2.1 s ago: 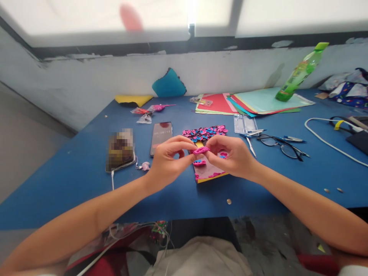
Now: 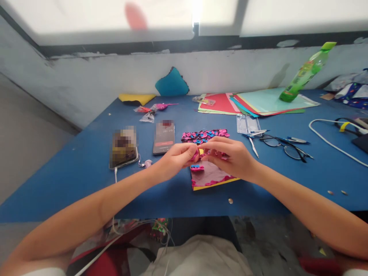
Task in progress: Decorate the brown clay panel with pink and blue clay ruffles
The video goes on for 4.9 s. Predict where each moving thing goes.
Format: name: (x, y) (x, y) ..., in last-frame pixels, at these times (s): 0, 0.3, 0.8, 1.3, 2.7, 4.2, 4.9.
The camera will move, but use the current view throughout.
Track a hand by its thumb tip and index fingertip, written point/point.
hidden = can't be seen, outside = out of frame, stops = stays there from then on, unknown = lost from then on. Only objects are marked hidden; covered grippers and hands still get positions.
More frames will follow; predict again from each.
lump of pink clay: (195, 156) (197, 152) hidden hidden hidden (181, 144) (178, 142)
left hand: (205, 145)/(193, 161) (212, 158)/(206, 154) (200, 152)/(196, 163) (197, 153)/(190, 159) (194, 152)/(187, 158) (192, 148)/(189, 152) (188, 146)/(185, 150)
right hand: (203, 157)/(198, 151) (207, 152)/(197, 147) (211, 155)/(206, 159) (218, 132)/(211, 129) (206, 145)/(226, 146) (205, 152)/(203, 154) (205, 153)/(204, 156)

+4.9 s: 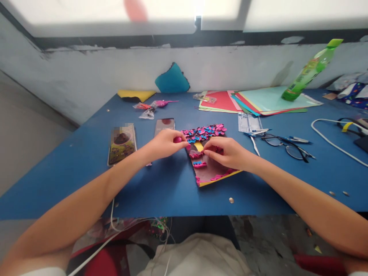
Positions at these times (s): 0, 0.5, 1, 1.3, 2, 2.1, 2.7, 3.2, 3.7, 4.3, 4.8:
brown clay panel with pink and blue ruffles: (210, 156) (210, 155) (209, 155) (209, 155) (211, 152) (213, 152) (216, 153) (214, 152) (214, 152) (214, 152) (217, 147)
lump of pink clay: (178, 140) (178, 143) (180, 147) (178, 151) (176, 162) (179, 162) hidden hidden hidden hidden hidden
left hand: (189, 144)/(186, 148) (184, 147)/(180, 153) (187, 154)/(181, 158) (188, 155)/(180, 154) (189, 157)/(188, 161) (191, 155)/(191, 158) (194, 152)/(188, 158) (209, 143)/(202, 159) (215, 152)/(202, 165) (212, 191)/(212, 197) (205, 180)/(205, 181)
right hand: (206, 151)/(205, 154) (207, 152)/(205, 155) (206, 151)/(204, 154) (206, 151)/(204, 154) (206, 163)/(222, 171) (206, 169)/(219, 176) (208, 173)/(207, 181) (200, 160)/(200, 158) (207, 155)/(204, 161) (209, 143)/(214, 147) (215, 139)/(223, 149)

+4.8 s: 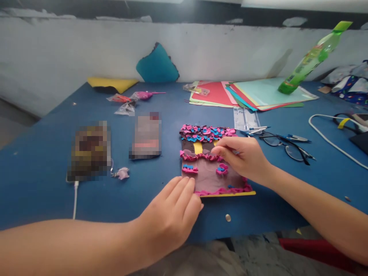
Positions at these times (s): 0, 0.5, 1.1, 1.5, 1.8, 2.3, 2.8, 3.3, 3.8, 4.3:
brown clay panel with pink and blue ruffles: (213, 161) (209, 163) (207, 164) (206, 165) (205, 165) stops
left hand: (197, 202)/(197, 202) (197, 218)/(199, 219) (209, 255)/(196, 242) (210, 266)/(195, 248) (209, 257)/(195, 245) (209, 255)/(195, 243) (209, 255)/(195, 243) (204, 268)/(208, 259) (204, 237)/(216, 215) outside/(203, 266)
right hand: (210, 149)/(220, 158) (210, 153)/(214, 160) (202, 184)/(223, 189) (203, 191)/(209, 200) (200, 196)/(201, 205) (212, 192)/(207, 206) (211, 197)/(200, 206) (209, 186)/(197, 194) (202, 222)/(195, 220) (219, 176)/(230, 191)

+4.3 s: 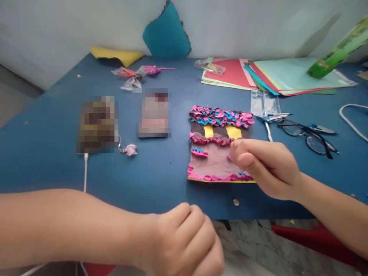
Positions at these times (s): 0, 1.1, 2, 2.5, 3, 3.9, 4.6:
left hand: (217, 258)/(211, 242) (216, 241)/(194, 220) (214, 241)/(193, 220) stops
right hand: (243, 156)/(250, 175) (213, 173)/(243, 179) (220, 167)/(235, 184) (214, 171)/(220, 180) (210, 180)/(231, 193) (192, 171)/(188, 181) (198, 179)/(189, 185)

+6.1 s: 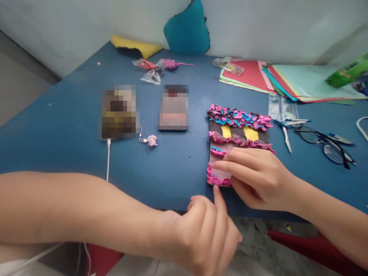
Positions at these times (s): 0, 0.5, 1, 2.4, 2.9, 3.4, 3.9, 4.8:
lump of pink clay: hidden (225, 177) (236, 177) hidden hidden hidden hidden hidden
left hand: (242, 245)/(223, 217) (227, 178)/(236, 172) (239, 184)/(256, 179) (231, 209)/(238, 195) (231, 208)/(238, 195) (231, 209)/(238, 195) (231, 208)/(238, 193) (231, 214)/(235, 195)
right hand: (232, 172)/(215, 174) (240, 178)/(234, 178) (253, 180)/(246, 187) (255, 144)/(275, 152) (254, 149)/(285, 158) (256, 151)/(291, 160) (254, 155)/(288, 163) (245, 143)/(230, 145)

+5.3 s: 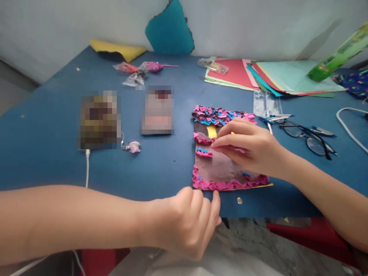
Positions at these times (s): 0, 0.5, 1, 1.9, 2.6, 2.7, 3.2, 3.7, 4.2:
left hand: (216, 217)/(219, 196) (215, 217)/(219, 198) (215, 216)/(220, 198) (216, 216)/(220, 198) (223, 209)/(232, 199) (225, 208)/(232, 189) (223, 213)/(243, 196) (221, 218)/(229, 197) (222, 215)/(226, 191)
right hand: (219, 147)/(215, 153) (222, 178)/(219, 185) (242, 173)/(246, 178) (241, 178)/(265, 183) (231, 198)/(229, 194) (231, 205)/(222, 194) (265, 215)/(246, 216) (239, 149)/(244, 153) (239, 154)/(255, 165)

